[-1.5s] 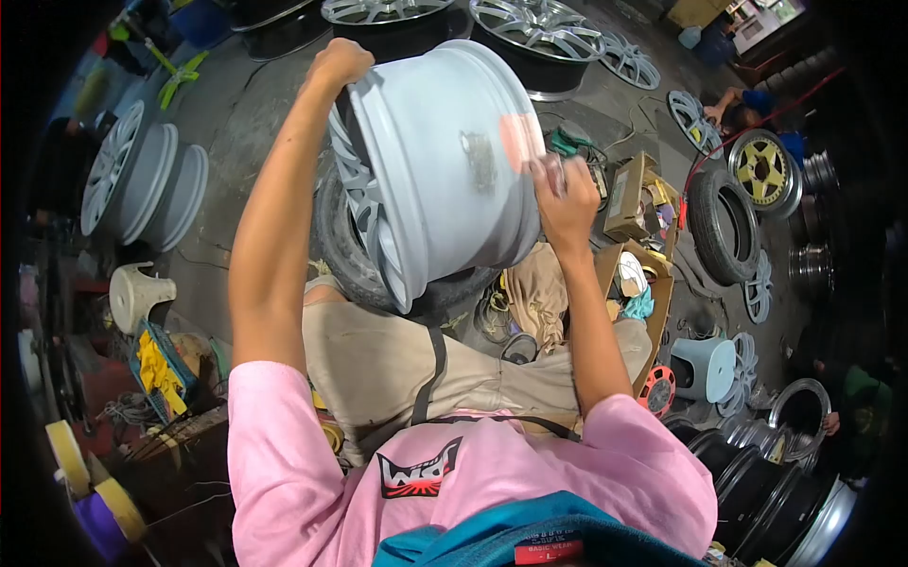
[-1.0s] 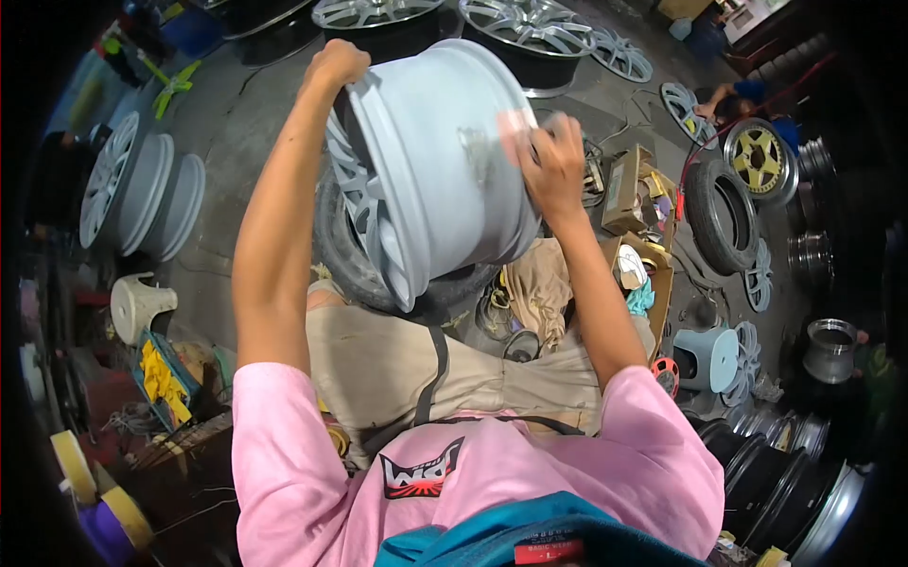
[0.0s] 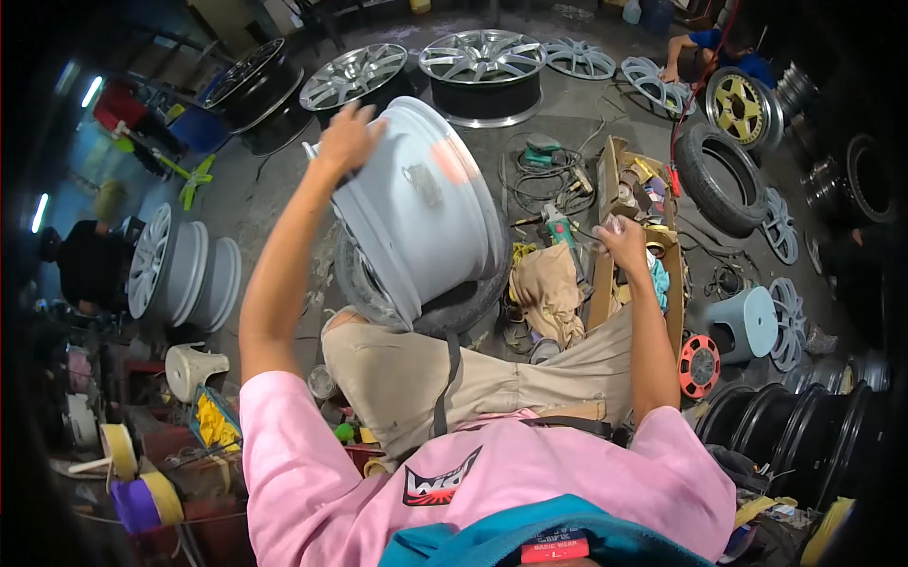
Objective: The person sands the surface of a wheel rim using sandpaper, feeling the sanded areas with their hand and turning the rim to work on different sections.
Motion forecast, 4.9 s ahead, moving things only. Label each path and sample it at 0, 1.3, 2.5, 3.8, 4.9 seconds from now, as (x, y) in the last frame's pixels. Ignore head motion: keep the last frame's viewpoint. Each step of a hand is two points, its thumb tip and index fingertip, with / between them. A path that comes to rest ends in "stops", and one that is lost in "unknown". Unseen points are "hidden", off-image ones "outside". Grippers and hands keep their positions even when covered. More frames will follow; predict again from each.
piece of sandpaper: (613, 227) (591, 229) (517, 254) (526, 256) (443, 153)
left hand: (384, 122)/(367, 106) (724, 527)/(646, 505) (505, 255)/(504, 255) (518, 260)/(513, 252) (314, 144)/(309, 152)
right hand: (596, 228)/(604, 234) (582, 238)/(596, 226) (529, 262)/(525, 264) (526, 261)/(519, 253) (449, 166)/(444, 151)

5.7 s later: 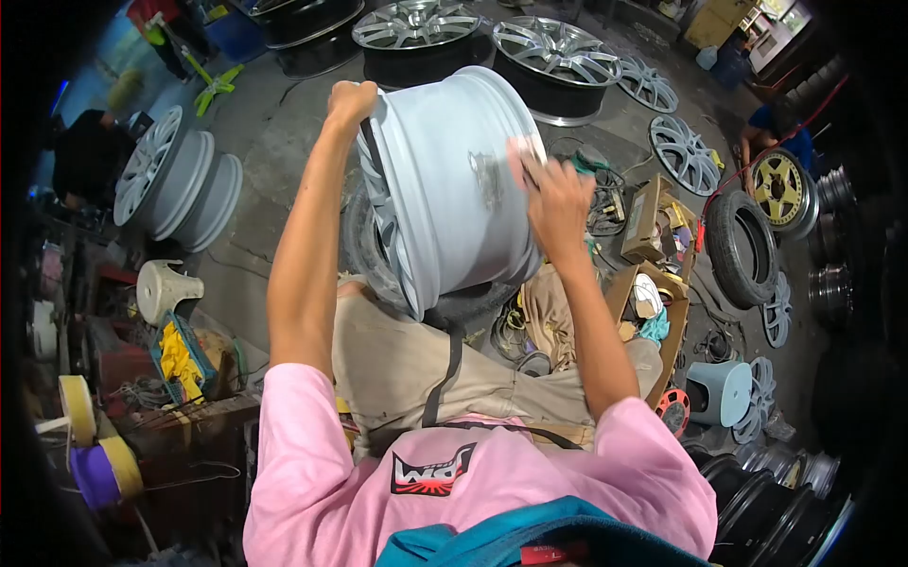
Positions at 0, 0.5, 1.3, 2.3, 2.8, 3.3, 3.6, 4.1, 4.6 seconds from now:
piece of sandpaper: (528, 167) (536, 191) (542, 193) (545, 204) (540, 186) (559, 190) (554, 190) (540, 152) (535, 139)
right hand: (533, 181)/(528, 156) (541, 196)/(533, 169) (546, 201)/(545, 183) (540, 200)/(546, 190) (531, 180)/(539, 178) (553, 183)/(559, 178) (541, 178)/(552, 175) (531, 143)/(541, 150) (524, 137)/(537, 144)

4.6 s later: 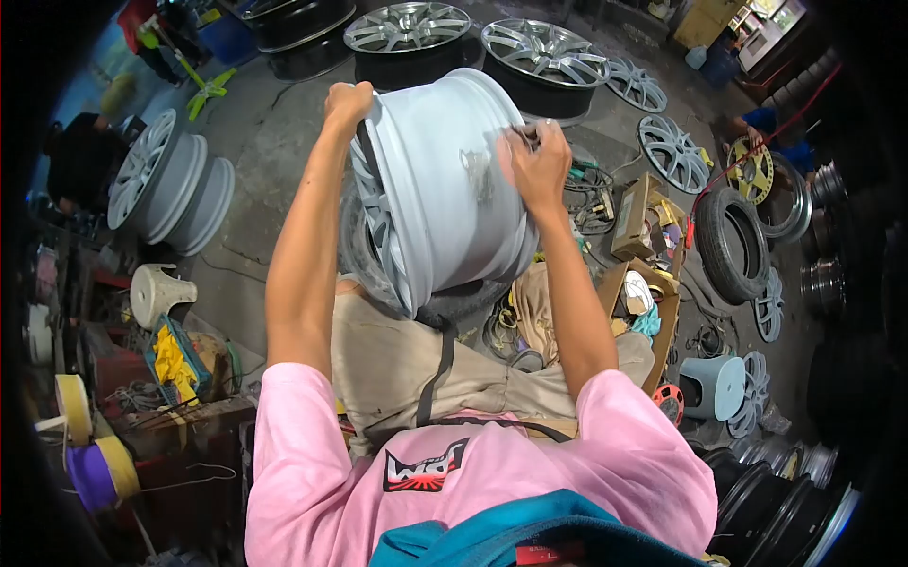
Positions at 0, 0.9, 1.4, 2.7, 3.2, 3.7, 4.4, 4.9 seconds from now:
piece of sandpaper: (522, 137) (520, 154) (528, 191) (511, 136) (518, 148) (530, 192) (522, 186) (530, 176)
right hand: (512, 136)/(525, 142) (515, 153)/(538, 166) (519, 180)/(532, 202) (501, 128)/(527, 142) (506, 144)/(532, 161) (513, 184)/(533, 194) (514, 177)/(529, 180) (519, 165)/(543, 183)

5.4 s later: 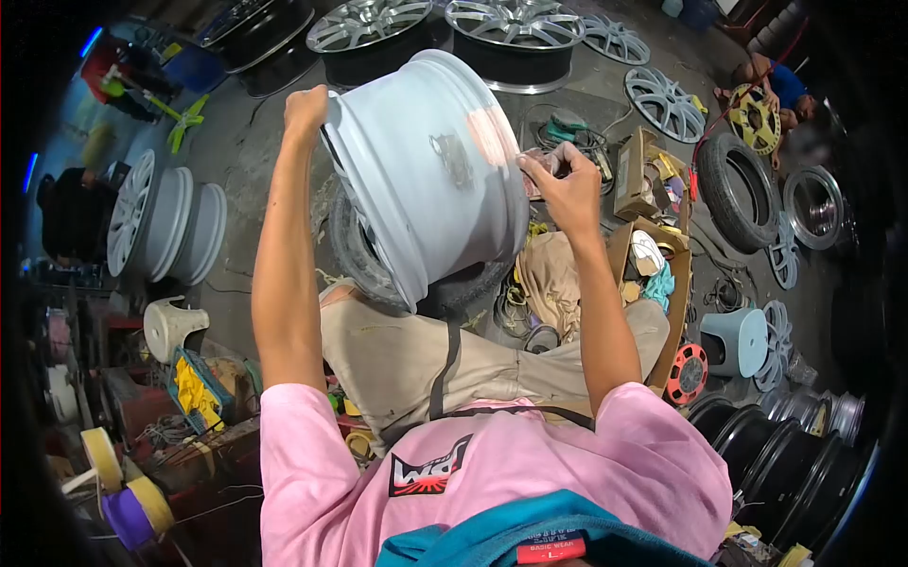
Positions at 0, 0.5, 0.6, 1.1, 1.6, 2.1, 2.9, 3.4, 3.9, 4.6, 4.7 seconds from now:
piece of sandpaper: (538, 170) (504, 138) (508, 141) (514, 158) (496, 129) (499, 136) (501, 133) (497, 127) (495, 98) (602, 182) (622, 201)
left hand: (321, 93)/(319, 104) (322, 91)/(318, 103) (323, 91)/(319, 102) (323, 92)/(319, 101) (324, 89)/(320, 99) (323, 91)/(317, 99) (323, 92)/(316, 99) (325, 91)/(318, 98) (321, 92)/(313, 101) (322, 86)/(309, 95) (323, 85)/(300, 88)
right hand: (521, 167)/(546, 177) (493, 138)/(501, 136) (496, 136)/(504, 133) (501, 154)/(510, 151) (491, 132)/(506, 133) (488, 136)/(505, 136) (493, 132)/(507, 130) (487, 127)/(503, 128) (478, 99)/(505, 104) (583, 177)/(599, 191) (609, 194)/(625, 207)

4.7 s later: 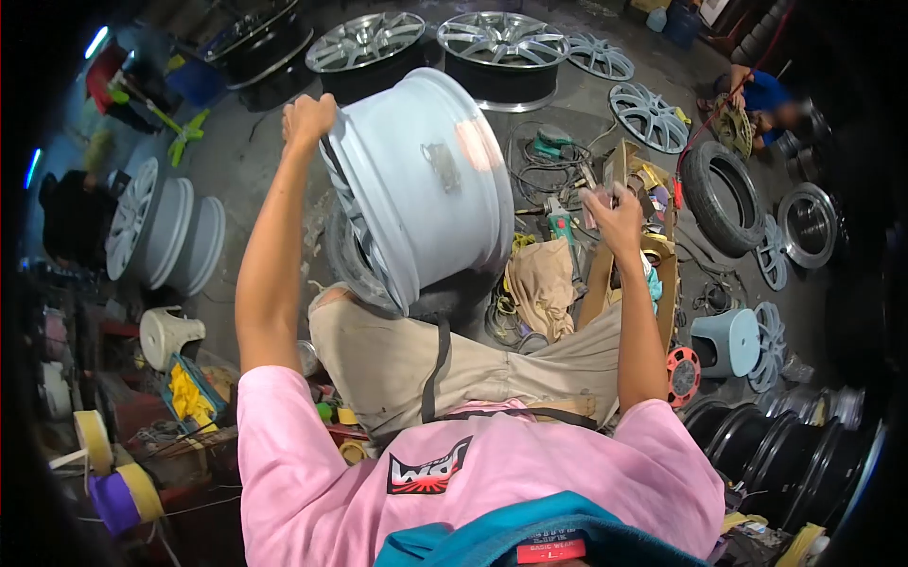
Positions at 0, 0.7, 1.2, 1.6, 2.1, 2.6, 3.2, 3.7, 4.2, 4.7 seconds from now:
piece of sandpaper: (600, 201) (605, 232) (585, 225) (578, 222) (573, 220) (560, 228) (548, 231) (557, 233) (489, 174) (482, 151)
left hand: (324, 99)/(303, 102) (516, 280)/(514, 256) (499, 210)/(485, 176) (488, 187)/(479, 132) (511, 224)/(494, 188) (532, 236)/(528, 233) (544, 224)/(540, 224) (520, 199)/(513, 186) (332, 107)/(315, 105) (332, 110)/(329, 97)
right hand: (588, 195)/(604, 207) (594, 229)/(607, 235) (573, 227)/(583, 215) (561, 225)/(576, 208) (561, 221)/(569, 207) (560, 227)/(557, 221) (557, 235)/(548, 229) (545, 240)/(542, 230) (487, 184)/(486, 163) (481, 154)/(478, 139)

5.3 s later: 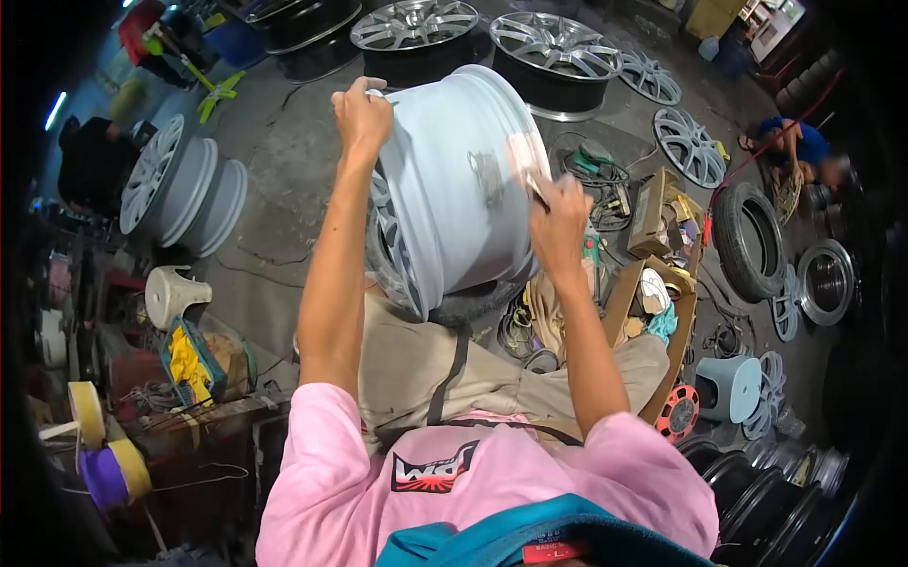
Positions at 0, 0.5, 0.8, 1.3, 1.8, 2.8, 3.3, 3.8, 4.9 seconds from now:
piece of sandpaper: (536, 190) (536, 187) (530, 178) (536, 180) (520, 135) (531, 156) (565, 198) (537, 205) (513, 133)
right hand: (528, 192)/(529, 176) (531, 195)/(532, 182) (530, 187)/(527, 168) (543, 194)/(539, 175) (516, 143)/(526, 132) (530, 168)/(527, 152) (558, 215)/(552, 198) (534, 215)/(532, 188) (518, 142)/(522, 131)

